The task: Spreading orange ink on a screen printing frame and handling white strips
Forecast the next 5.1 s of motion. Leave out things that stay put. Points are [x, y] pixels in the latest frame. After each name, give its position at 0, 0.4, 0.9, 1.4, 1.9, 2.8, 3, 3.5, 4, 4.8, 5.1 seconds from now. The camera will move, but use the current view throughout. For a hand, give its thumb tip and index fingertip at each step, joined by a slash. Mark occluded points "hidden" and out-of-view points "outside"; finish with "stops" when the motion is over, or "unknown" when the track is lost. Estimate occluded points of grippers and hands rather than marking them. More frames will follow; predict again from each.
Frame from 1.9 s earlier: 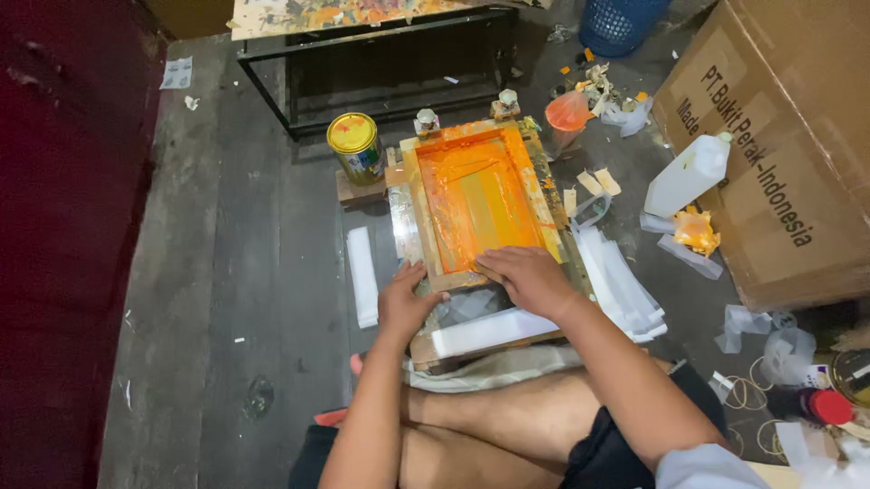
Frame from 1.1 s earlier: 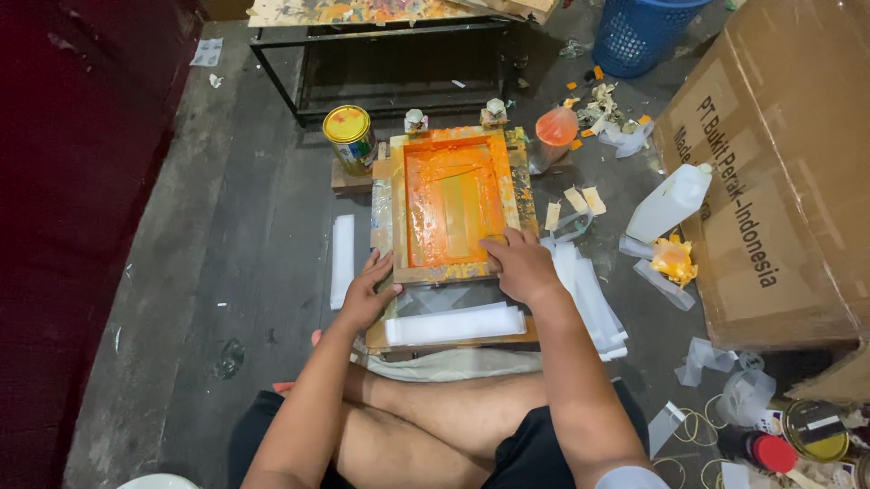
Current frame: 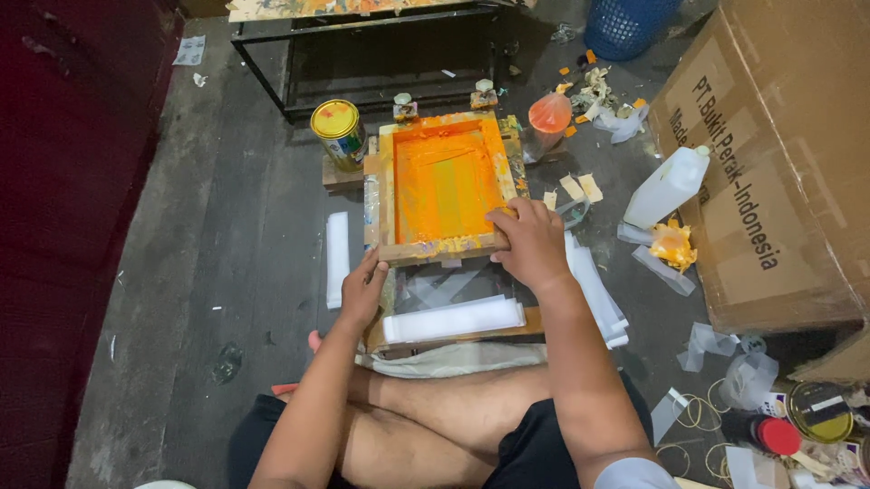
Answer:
wooden screen printing frame with orange ink: [446, 186] [445, 182] [446, 165] [448, 167] [451, 174] [444, 188] [443, 195] stops
wooden squeegee: [513, 217] [525, 201] [541, 179] [558, 183] [561, 200] [517, 220] [509, 232] [498, 246] [485, 254] stops
translucent white strip: [451, 264] [451, 264] [451, 264] [457, 240] [458, 252] [422, 290] [428, 289] [419, 276] [439, 278] [414, 279] [396, 276]
left hand: [385, 261]/[381, 245] [407, 278]/[397, 263] [447, 282]/[439, 246] [450, 271]/[447, 250] [436, 281]/[439, 280] [368, 288]/[367, 274] [378, 288]/[376, 275] [379, 290]/[377, 277] [400, 295]/[398, 285] [377, 280]/[377, 274] [364, 274]/[367, 270]
right hand: [498, 259]/[490, 220] [494, 247]/[494, 214] [490, 220]/[499, 192] [490, 223]/[499, 192] [493, 232]/[501, 197] [496, 258]/[491, 218] [497, 261]/[482, 227] [468, 287]/[473, 229] [388, 301]/[382, 262] [397, 268]/[400, 256] [394, 268]/[406, 260]

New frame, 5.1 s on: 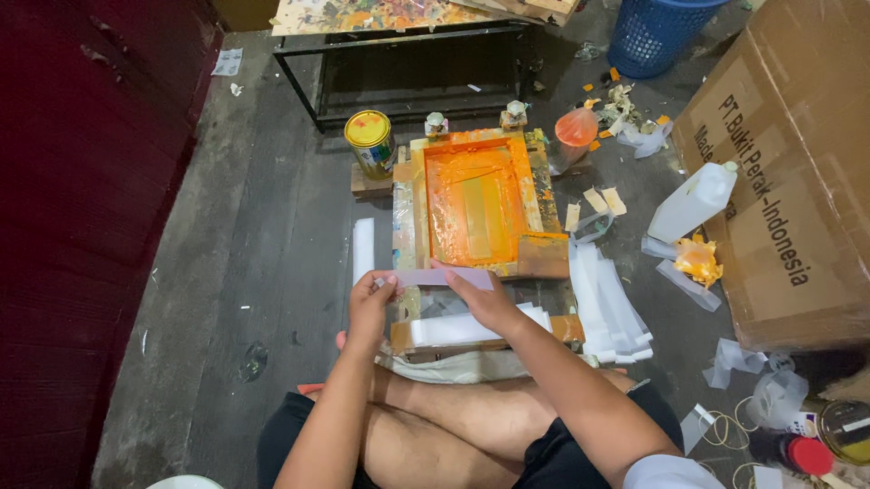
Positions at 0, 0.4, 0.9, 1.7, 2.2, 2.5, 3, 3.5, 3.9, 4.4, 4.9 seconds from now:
translucent white strip: [435, 277] [426, 274] [433, 262] [436, 259] [444, 257] [445, 257] [457, 256] [473, 267] [472, 290] [481, 287] [469, 286]
left hand: [393, 278]/[395, 274] [382, 276]/[383, 272] [383, 275]/[384, 271] [392, 276]/[385, 271] [378, 271]/[389, 263] [393, 276]/[389, 266] [397, 276]/[394, 268] [420, 290]/[416, 282] [439, 300]/[431, 294] [433, 294]/[424, 290] [410, 282]/[401, 279]
right hand: [429, 271]/[438, 264] [447, 270]/[437, 264] [481, 254]/[473, 252] [499, 251]/[489, 244] [500, 242]/[497, 234] [498, 248]/[496, 237] [484, 254]/[474, 228] [438, 281]/[430, 258] [429, 286]/[417, 271] [439, 280]/[425, 267] [444, 278]/[428, 263]

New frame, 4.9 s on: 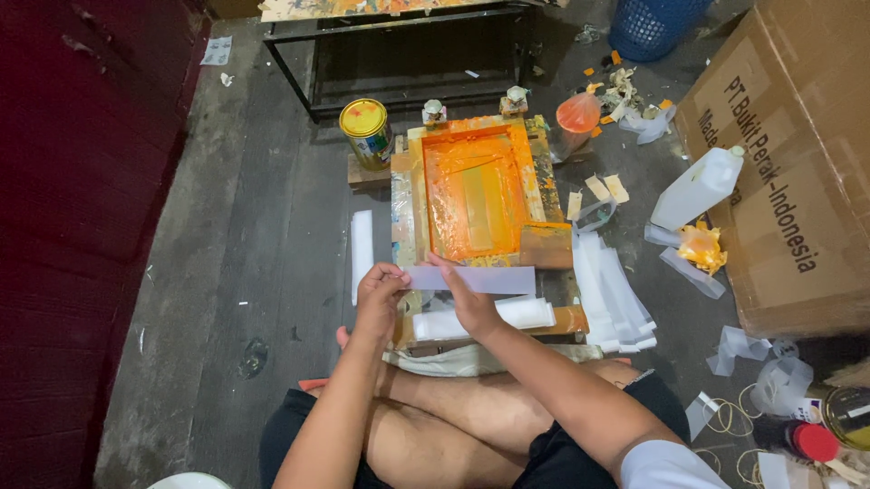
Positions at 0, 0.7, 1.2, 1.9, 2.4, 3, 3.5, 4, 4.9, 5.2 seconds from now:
translucent white strip: [470, 278] [425, 273] [405, 271] [404, 269] [364, 231] [362, 251] stops
translucent white strip: [500, 316] [500, 316] [500, 316] [500, 316] [500, 316] [500, 316] [500, 316] [500, 316] [473, 323] [470, 322]
left hand: [410, 275]/[401, 272] [374, 270]/[368, 267] [360, 268]/[353, 265] [331, 282]/[332, 263] [335, 284]/[337, 273] [349, 289]/[350, 293] [352, 289]/[351, 293] [353, 271]/[342, 267] [449, 340]/[447, 309] [450, 340]/[446, 309]
right hand: [445, 270]/[428, 255] [448, 269]/[433, 254] [447, 267]/[434, 254] [458, 258]/[453, 250] [365, 191]/[359, 178] [360, 214]/[354, 216] [353, 234]/[348, 226] [362, 280]/[356, 269] [513, 342]/[492, 308] [512, 329]/[497, 308]

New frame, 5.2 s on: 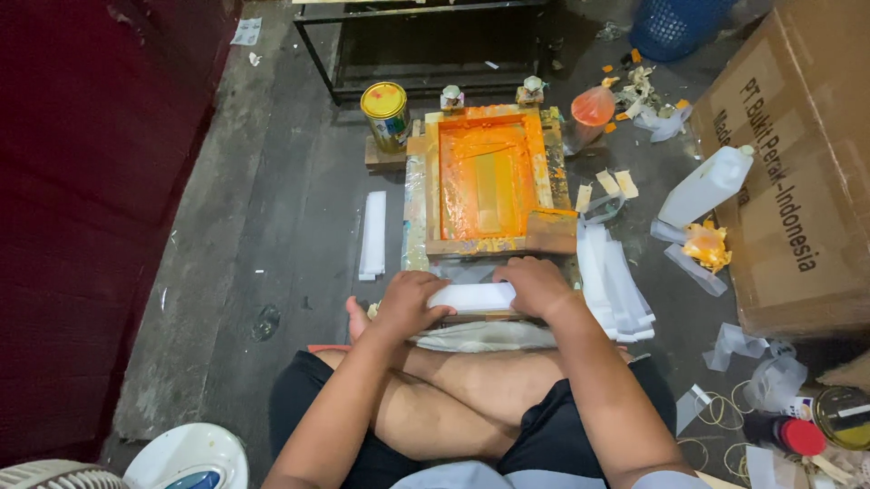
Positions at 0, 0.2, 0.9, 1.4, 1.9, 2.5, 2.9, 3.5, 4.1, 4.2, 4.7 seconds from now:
translucent white strip: [473, 296] [473, 296] [478, 274] [470, 254] [466, 248] [480, 254] [501, 271] [465, 259] [436, 250] [438, 249] [445, 244]
left hand: [452, 310]/[451, 282] [453, 309]/[451, 282] [453, 296]/[447, 264] [427, 272]/[419, 249] [416, 261]/[411, 251] [425, 264]/[421, 258] [444, 276]/[440, 268] [414, 261]/[411, 252] [391, 253]/[388, 244] stops
right hand: [513, 306]/[499, 286] [512, 306]/[497, 286] [511, 287]/[501, 259] [524, 255]/[521, 243] [517, 246]/[513, 240] [476, 260]/[476, 258] [446, 272]/[445, 272] [461, 257]/[467, 263] [480, 248]/[481, 244] [486, 247]/[485, 240] [500, 240]/[493, 231]

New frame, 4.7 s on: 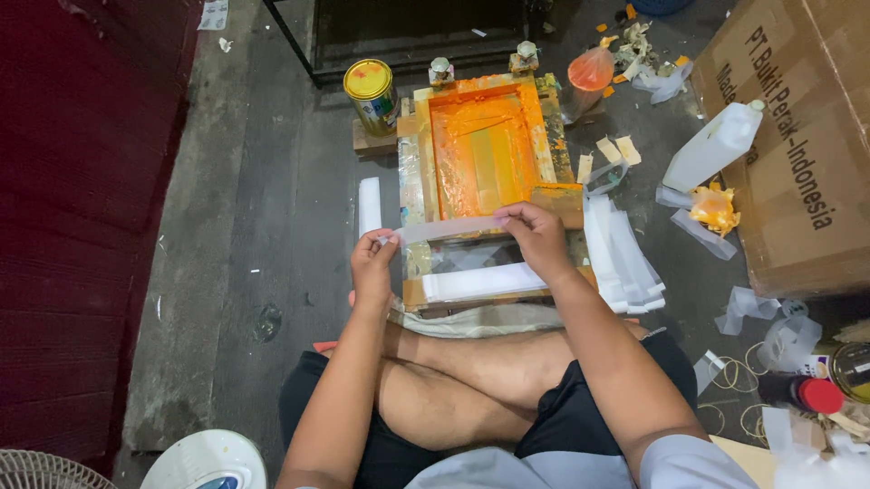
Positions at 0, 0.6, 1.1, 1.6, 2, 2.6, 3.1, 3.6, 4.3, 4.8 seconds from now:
translucent white strip: [446, 228] [452, 218] [456, 220] [467, 219] [495, 236] [505, 247] [466, 247] [431, 240] [437, 234] [429, 248]
left hand: [396, 239]/[390, 232] [399, 240]/[396, 238] [395, 251]/[399, 227] [412, 243]/[406, 229] [439, 256]/[433, 242] [450, 264]/[446, 253] [410, 248]/[408, 241] [380, 244]/[382, 235] [378, 237]/[375, 223] [382, 240]/[381, 227]
right hand: [503, 219]/[496, 211] [517, 217]/[506, 208] [524, 206]/[516, 202] [517, 209]/[523, 173] [466, 254]/[466, 227] [459, 253]/[446, 246] [457, 240]/[455, 250] [461, 242]/[461, 261] [493, 241]/[492, 193] [528, 236]/[526, 204]

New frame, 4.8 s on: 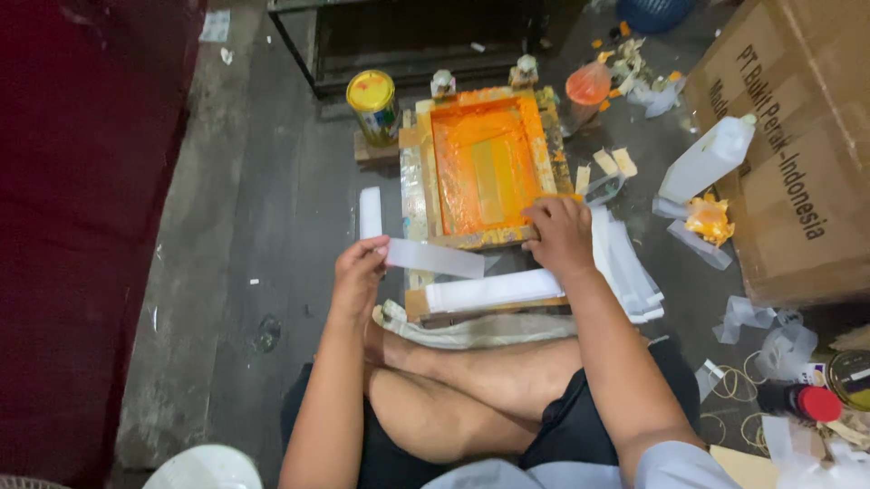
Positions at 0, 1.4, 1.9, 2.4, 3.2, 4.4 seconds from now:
wooden screen printing frame with orange ink: [485, 164] [491, 112] [492, 115] [489, 152] [484, 168] [484, 168]
wooden squeegee: [557, 205] [588, 106] [591, 112] [576, 170] [546, 192] [493, 195]
translucent white strip: [432, 258] [492, 202] [492, 202] [492, 202] hidden hidden
left hand: [385, 250]/[384, 237] [507, 243]/[483, 228] [510, 246]/[477, 238] [434, 234]/[398, 206] [448, 246]/[432, 215] [446, 240]/[432, 213]
right hand: [529, 246]/[527, 215] [535, 153]/[530, 137] [534, 160]/[533, 142] [535, 224]/[536, 176] [543, 207]/[531, 202] [486, 199]/[482, 197]

